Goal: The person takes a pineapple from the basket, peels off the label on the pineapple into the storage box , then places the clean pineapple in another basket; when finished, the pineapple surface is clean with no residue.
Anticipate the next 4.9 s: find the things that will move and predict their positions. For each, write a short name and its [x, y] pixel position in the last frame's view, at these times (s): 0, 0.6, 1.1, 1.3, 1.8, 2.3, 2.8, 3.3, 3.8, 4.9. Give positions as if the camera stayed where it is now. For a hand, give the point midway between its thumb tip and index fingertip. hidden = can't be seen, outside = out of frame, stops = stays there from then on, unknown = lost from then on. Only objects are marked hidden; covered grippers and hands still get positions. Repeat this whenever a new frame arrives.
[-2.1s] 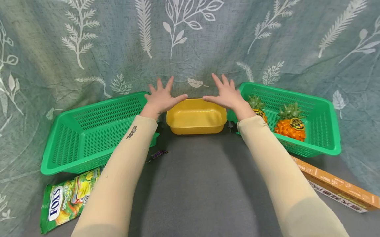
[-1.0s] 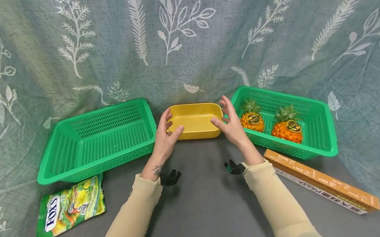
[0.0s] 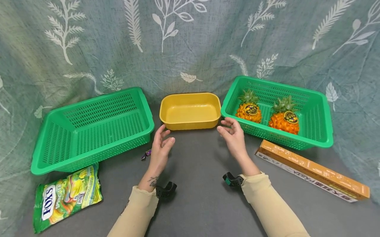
left hand: [163, 131] [159, 132] [139, 135] [126, 138] [114, 142] [113, 143] [114, 143] [112, 143] stops
right hand: [213, 123] [224, 125] [220, 127] [215, 128] [231, 118] [271, 108] [288, 105] [283, 112] [276, 116] [277, 116]

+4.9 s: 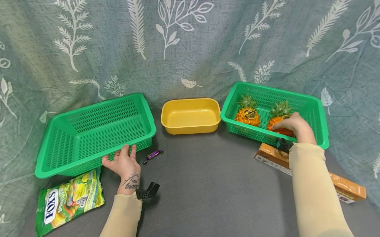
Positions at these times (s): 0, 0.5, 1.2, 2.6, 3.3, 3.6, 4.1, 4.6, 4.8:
small orange pineapple: [279, 122] [279, 121] [277, 109] [200, 161] [201, 167] [203, 170] stops
round black and yellow label: [286, 117] [287, 116] [286, 103] [211, 156] [209, 161] [209, 162] [206, 163] stops
left hand: [113, 147] [113, 147] [113, 148] [113, 148] [134, 144] [158, 150] [170, 166] stops
right hand: [274, 119] [274, 119] [268, 104] [200, 162] [200, 167] [200, 169] [198, 167] [209, 167] [206, 170]

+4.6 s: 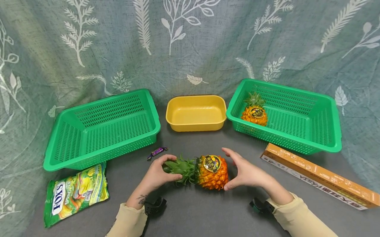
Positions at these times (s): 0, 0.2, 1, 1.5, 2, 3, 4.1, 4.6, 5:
small orange pineapple: [205, 172] [205, 172] [203, 159] [204, 146] [205, 145] stops
round black and yellow label: [211, 163] [211, 164] [209, 151] [209, 138] [210, 136] [212, 138] [214, 103] [211, 106] [209, 105]
left hand: [173, 165] [173, 165] [173, 157] [174, 144] [175, 142] stops
right hand: [213, 166] [210, 169] [208, 155] [207, 143] [208, 133] [202, 132] [204, 103] [204, 107] [202, 104]

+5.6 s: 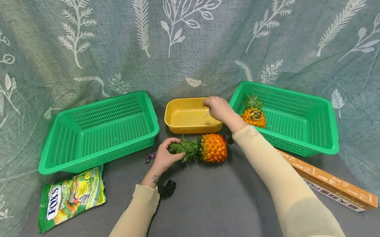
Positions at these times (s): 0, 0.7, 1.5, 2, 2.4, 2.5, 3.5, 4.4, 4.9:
small orange pineapple: [207, 148] [206, 148] [206, 147] [206, 147] [206, 147] [206, 148] [207, 147] [205, 160] [200, 163]
left hand: [176, 147] [176, 147] [176, 147] [176, 145] [176, 145] [177, 145] [210, 134] [212, 163] [200, 172]
right hand: [199, 106] [207, 101] [228, 126] [233, 128] [238, 126] stops

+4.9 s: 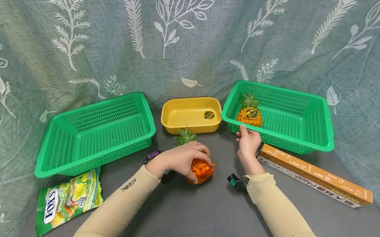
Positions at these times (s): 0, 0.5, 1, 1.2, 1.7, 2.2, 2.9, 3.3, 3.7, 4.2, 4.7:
small orange pineapple: [197, 163] [194, 163] [194, 162] [194, 162] [194, 161] [192, 162] [188, 166] [180, 159] [146, 120] [126, 115] [126, 121]
left hand: [197, 172] [200, 168] [192, 155] [187, 152] [191, 157] [189, 162] [182, 166] [172, 161] [136, 123] [120, 113] [121, 118]

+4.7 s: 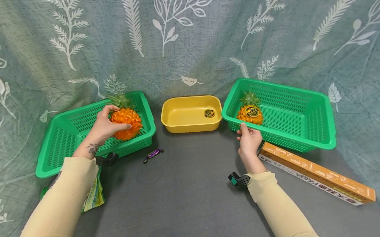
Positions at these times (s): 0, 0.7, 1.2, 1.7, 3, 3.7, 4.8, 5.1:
small orange pineapple: [125, 120] [131, 125] stops
left hand: [120, 117] [119, 112] [131, 139] [130, 144] [121, 140] stops
right hand: [234, 124] [234, 124] [234, 124] [235, 124] [215, 131] [243, 96] [239, 109] [240, 110]

